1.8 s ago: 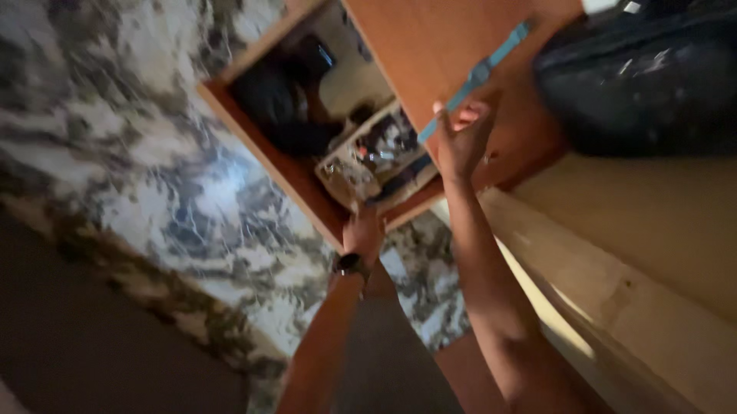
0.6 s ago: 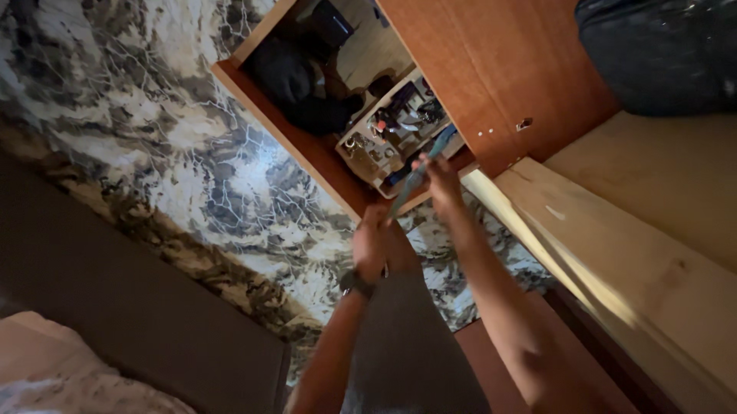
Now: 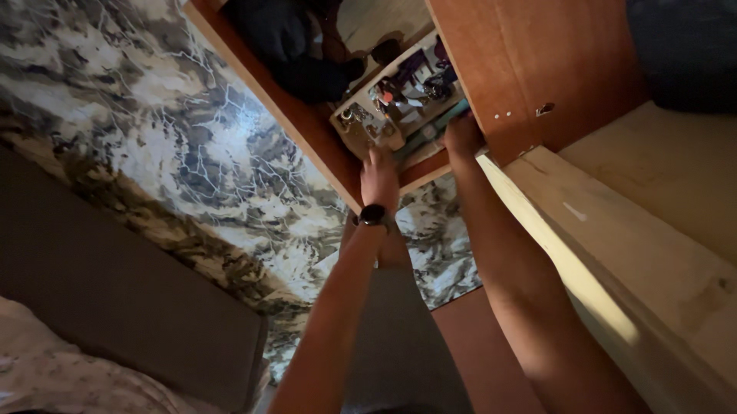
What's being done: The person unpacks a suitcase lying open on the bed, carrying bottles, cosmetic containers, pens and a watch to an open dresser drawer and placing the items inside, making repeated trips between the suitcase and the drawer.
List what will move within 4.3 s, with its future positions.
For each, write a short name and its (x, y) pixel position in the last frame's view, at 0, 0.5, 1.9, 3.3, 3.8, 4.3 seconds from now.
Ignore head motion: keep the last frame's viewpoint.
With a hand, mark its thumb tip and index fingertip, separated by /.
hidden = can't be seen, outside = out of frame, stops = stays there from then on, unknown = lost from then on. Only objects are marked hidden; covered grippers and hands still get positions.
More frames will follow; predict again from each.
left hand: (392, 168)/(388, 154) (394, 185)/(392, 179) outside outside outside outside
right hand: (458, 111)/(472, 99) (451, 126)/(448, 108) outside outside outside outside

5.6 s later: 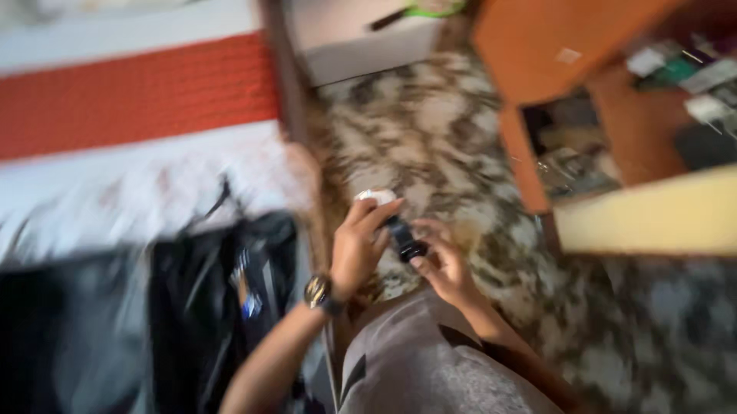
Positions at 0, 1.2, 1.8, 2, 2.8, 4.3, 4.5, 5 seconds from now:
white and silver watch: (375, 199) (557, 211) (571, 222) (575, 225) (571, 209) (602, 194) (605, 194) (596, 182)
black strap watch: (404, 240) (641, 250) (609, 210) (594, 202) hidden hidden hidden hidden
left hand: (386, 229)/(399, 202) (585, 202)/(581, 197) (595, 203)/(591, 203) (583, 218)/(580, 218) (583, 222)/(583, 217) (569, 227)/(561, 222) (573, 226)/(565, 222) (578, 230)/(568, 224)
right hand: (413, 256)/(411, 235) (651, 258)/(639, 260) (610, 216)/(615, 212) (597, 206)/(599, 202) (581, 223)/(572, 238) (613, 187)/(615, 193) (614, 185)/(617, 191) (574, 204)/(578, 210)

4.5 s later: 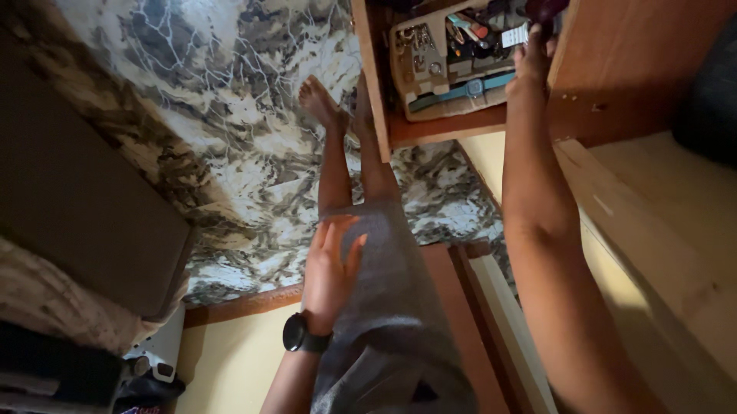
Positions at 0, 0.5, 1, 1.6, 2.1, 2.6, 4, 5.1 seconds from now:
white and silver watch: (516, 36) (486, 35) hidden hidden hidden hidden hidden hidden
left hand: (361, 236)/(352, 219) (343, 285)/(330, 266) outside outside outside outside outside outside
right hand: (543, 8)/(549, 13) (429, 98)/(439, 102) (268, 307)/(275, 291) (98, 413)/(109, 383) outside outside outside outside

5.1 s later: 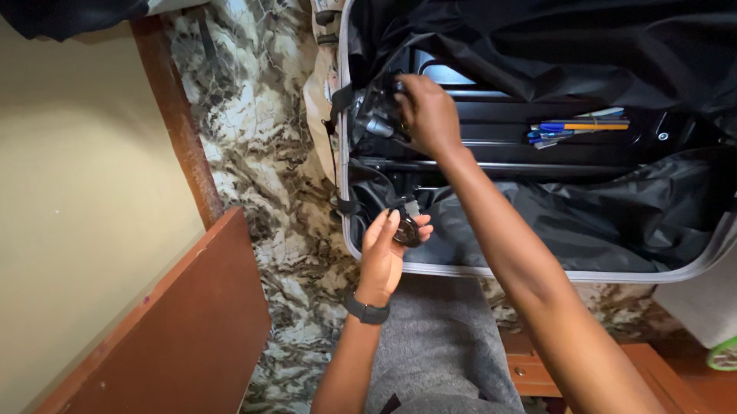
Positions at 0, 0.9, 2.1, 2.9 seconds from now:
dark watch with metal band: (407, 228) (433, 207) (428, 226) outside
chunky black watch: (389, 92) (465, 188) (446, 230) outside
bunch of pens: (577, 128) (577, 128) (612, 192) outside
left hand: (391, 216)/(408, 213) (433, 199)/(439, 176) (443, 226)/(445, 214) outside
right hand: (401, 97)/(402, 82) (463, 208)/(462, 179) (620, 200)/(640, 151) outside

